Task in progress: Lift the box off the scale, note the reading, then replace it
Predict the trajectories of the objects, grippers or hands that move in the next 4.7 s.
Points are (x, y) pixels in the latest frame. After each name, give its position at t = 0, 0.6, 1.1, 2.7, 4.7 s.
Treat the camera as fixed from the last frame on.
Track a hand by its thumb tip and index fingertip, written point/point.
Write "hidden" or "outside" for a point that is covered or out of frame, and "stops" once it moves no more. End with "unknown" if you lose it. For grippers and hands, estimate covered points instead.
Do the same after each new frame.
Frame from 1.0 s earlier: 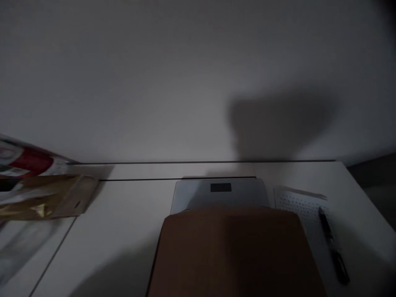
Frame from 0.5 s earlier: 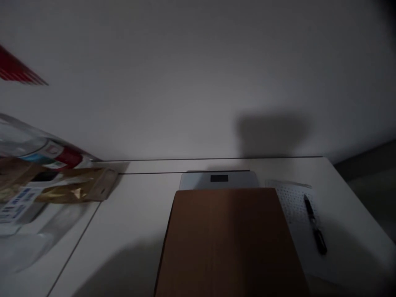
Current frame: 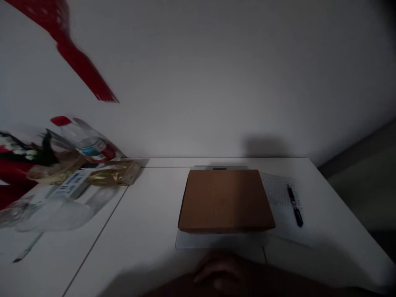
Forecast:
brown cardboard box: (226, 201) (226, 201) (226, 201) (227, 202) (195, 200)
right hand: (213, 292)/(193, 284) outside outside (267, 207)/(258, 184) (232, 204)/(231, 178)

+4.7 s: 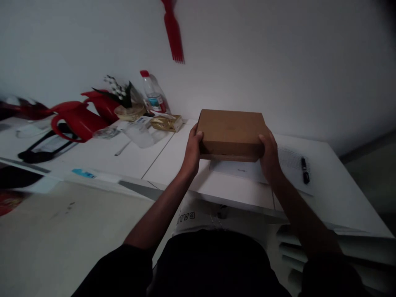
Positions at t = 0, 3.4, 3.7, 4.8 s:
brown cardboard box: (231, 134) (195, 141) stops
black pen: (305, 171) (305, 171) (305, 171) (311, 158)
left hand: (201, 132)/(201, 123) (282, 208)/(297, 209) (303, 218)/(308, 217) (297, 212)/(305, 204)

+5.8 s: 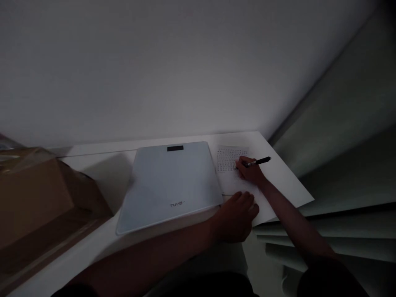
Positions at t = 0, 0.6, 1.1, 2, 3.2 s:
black pen: (254, 163) (255, 162) (254, 162) (253, 161) (243, 171)
right hand: (235, 162)/(241, 169) (236, 162)/(241, 169) (237, 162)/(241, 170) (237, 162)/(241, 169) (243, 158)/(237, 155)

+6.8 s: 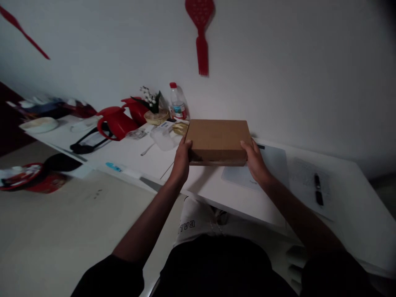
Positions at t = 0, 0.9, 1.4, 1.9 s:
brown cardboard box: (217, 142) (265, 157) stops
left hand: (191, 142)/(193, 131) (242, 149)/(244, 142) (242, 151)/(242, 142) unknown

